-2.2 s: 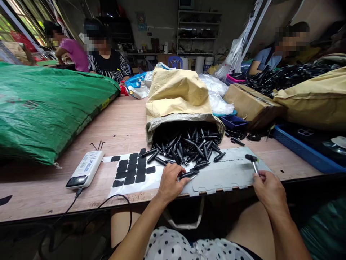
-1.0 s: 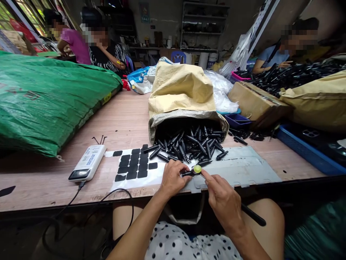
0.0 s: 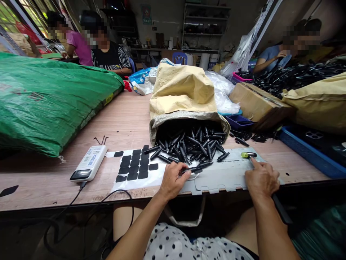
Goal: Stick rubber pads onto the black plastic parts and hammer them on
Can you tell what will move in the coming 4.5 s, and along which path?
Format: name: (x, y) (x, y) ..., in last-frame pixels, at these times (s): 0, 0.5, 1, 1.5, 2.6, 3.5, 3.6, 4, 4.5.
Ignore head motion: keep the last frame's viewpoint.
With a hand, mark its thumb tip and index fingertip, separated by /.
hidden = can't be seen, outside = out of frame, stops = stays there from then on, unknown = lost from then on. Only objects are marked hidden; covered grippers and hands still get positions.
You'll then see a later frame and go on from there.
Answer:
black tapered plastic part: (192, 170) (193, 172) (189, 172) (190, 174) (194, 179) (195, 185) (194, 184) (200, 220) hidden
left hand: (190, 172)/(189, 171) (190, 175)/(189, 170) (193, 177)/(193, 172) (195, 178)/(195, 173) (191, 176)/(192, 182) (194, 182)/(192, 187) (195, 183)/(194, 186) (199, 223)/(198, 221) (186, 188)/(189, 192)
right hand: (254, 168)/(253, 160) (250, 164)/(252, 155) (203, 176)/(194, 163) (202, 175)/(197, 171) (196, 183)/(200, 184) (204, 183)/(206, 183) (212, 174)/(212, 176) (215, 168)/(216, 175) (214, 169)/(216, 175)

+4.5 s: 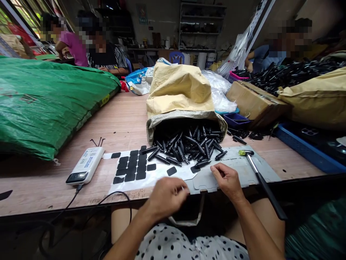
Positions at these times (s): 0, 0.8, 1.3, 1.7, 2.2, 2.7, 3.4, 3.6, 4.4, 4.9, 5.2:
small mallet with yellow and black head: (258, 176) (258, 176) (259, 176) (245, 182) (219, 195) (214, 195) (257, 178) (268, 180) (259, 176) stops
black tapered plastic part: (162, 159) (166, 159) (177, 170) (186, 175) (185, 174) (183, 174) (187, 175) (184, 173) (176, 173) (182, 174) (184, 176)
left hand: (183, 188)/(187, 191) (162, 162)/(165, 156) (180, 171)/(178, 169) (185, 179)/(185, 172) (187, 178)/(186, 173) (187, 178)/(186, 174) (186, 178)/(185, 174) (186, 177)/(184, 172) (184, 175)/(180, 172) (187, 178)/(185, 176) (189, 179)/(187, 174)
right hand: (212, 168)/(213, 174) (221, 166)/(219, 167) (251, 166)/(253, 166) unknown

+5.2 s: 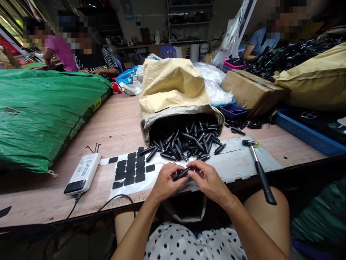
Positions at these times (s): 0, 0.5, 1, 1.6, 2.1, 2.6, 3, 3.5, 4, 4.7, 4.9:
small mallet with yellow and black head: (259, 166) (259, 166) (259, 166) (259, 166) (259, 166) (259, 166) (259, 166) (259, 166) (259, 166) (266, 166) (251, 181)
black tapered plastic part: (183, 174) (184, 176) (185, 179) (203, 218) hidden hidden hidden hidden hidden hidden hidden
black tapered plastic part: (147, 151) (147, 151) (147, 151) (147, 151) (147, 151) (152, 154) (160, 148) (180, 145) (193, 170) (192, 173) (195, 177)
black tapered plastic part: (151, 155) (151, 155) (151, 155) (151, 155) (151, 155) (155, 156) (167, 161) stops
left hand: (189, 177)/(186, 172) (189, 178)/(190, 174) (191, 181)/(190, 183) (201, 221)/(201, 215) (184, 189)/(188, 190) (155, 157)/(151, 154) (163, 150)/(162, 148) (183, 146)/(181, 141) (193, 173)/(195, 166) (193, 176)/(193, 171) (196, 179)/(195, 174)
right hand: (190, 172)/(186, 168) (190, 175)/(189, 173) (191, 176)/(196, 182) (203, 167)/(205, 174) (203, 168)/(205, 175) (203, 167)/(205, 174) (203, 168)/(204, 175) (203, 168)/(204, 174) (201, 171)/(200, 172) (260, 158)/(261, 155) (241, 171)/(240, 159)

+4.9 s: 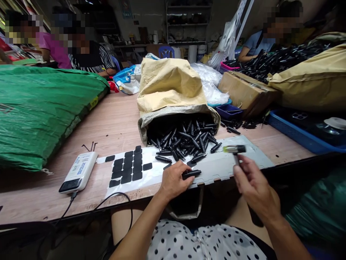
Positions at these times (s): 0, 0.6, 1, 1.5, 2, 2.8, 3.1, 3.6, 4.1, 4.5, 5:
small mallet with yellow and black head: (244, 178) (223, 196) (234, 190) (262, 171) stops
black tapered plastic part: (191, 174) (189, 173) (191, 172) (192, 170) (193, 171) (194, 174) (194, 174) (194, 175) (194, 216) (193, 228) hidden
left hand: (192, 177)/(192, 171) (193, 177)/(192, 172) (193, 176)/(192, 172) (191, 171)/(193, 171) (190, 173)/(193, 170) (190, 171)/(191, 179) (191, 172)/(192, 176) (191, 174)/(191, 178) (196, 217)/(195, 215) (198, 224)/(199, 218) (161, 162)/(161, 159)
right hand: (236, 169)/(235, 157) (210, 185)/(202, 169) (221, 180)/(214, 165) (247, 158)/(247, 150) (197, 174)/(200, 179) (195, 177)/(195, 176) (197, 176)/(198, 179) (197, 177)/(201, 180) (206, 166)/(207, 171) (214, 165)/(214, 168) (251, 161)/(255, 158)

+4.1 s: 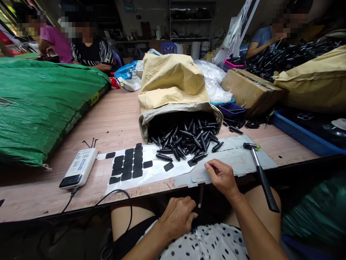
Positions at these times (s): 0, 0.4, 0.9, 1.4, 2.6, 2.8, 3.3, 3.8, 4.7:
small mallet with yellow and black head: (261, 170) (261, 170) (262, 170) (248, 179) (245, 188) (265, 171) stops
black tapered plastic part: (194, 214) (192, 226) hidden hidden hidden hidden hidden hidden hidden
black tapered plastic part: (164, 157) (164, 157) (165, 159) (200, 171) (199, 170) (199, 169) (195, 172) (197, 171) (199, 176)
left hand: (195, 215)/(195, 213) (197, 223)/(199, 216) (161, 160)/(161, 157) (200, 173)/(198, 170) (198, 173)/(198, 168) (199, 173)/(197, 167) (198, 172)/(197, 168) (203, 178)/(200, 177) (201, 179)/(202, 177)
right hand: (207, 165)/(208, 170) (215, 164)/(214, 168) (253, 161)/(257, 158) (237, 170)/(240, 160) (231, 176)/(226, 161) (258, 164)/(254, 151) (230, 156)/(227, 146) (205, 175)/(195, 165) (205, 175)/(208, 181)

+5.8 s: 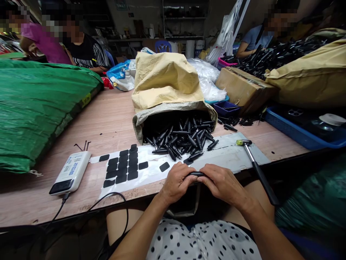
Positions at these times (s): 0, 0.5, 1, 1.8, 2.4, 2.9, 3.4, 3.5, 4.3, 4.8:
black tapered plastic part: hidden hidden hidden (172, 154) (170, 157) (176, 166) (176, 166) (176, 165) (176, 166) (195, 169)
left hand: (197, 175)/(199, 176) (195, 174)/(195, 175) (198, 179)/(198, 183) (193, 198)/(194, 192) (168, 159)/(173, 156) (176, 168)/(179, 163) (176, 168)/(179, 163) (176, 168)/(179, 163) (177, 167)/(179, 163) (197, 172)/(197, 168)
right hand: (201, 177)/(204, 179) (201, 175)/(203, 182) (213, 153)/(212, 162) (208, 155)/(210, 164) (208, 155)/(213, 165) (208, 155)/(213, 165) (207, 154)/(213, 164) (207, 153)/(213, 164) (220, 148)/(220, 141) (244, 151)/(251, 150)

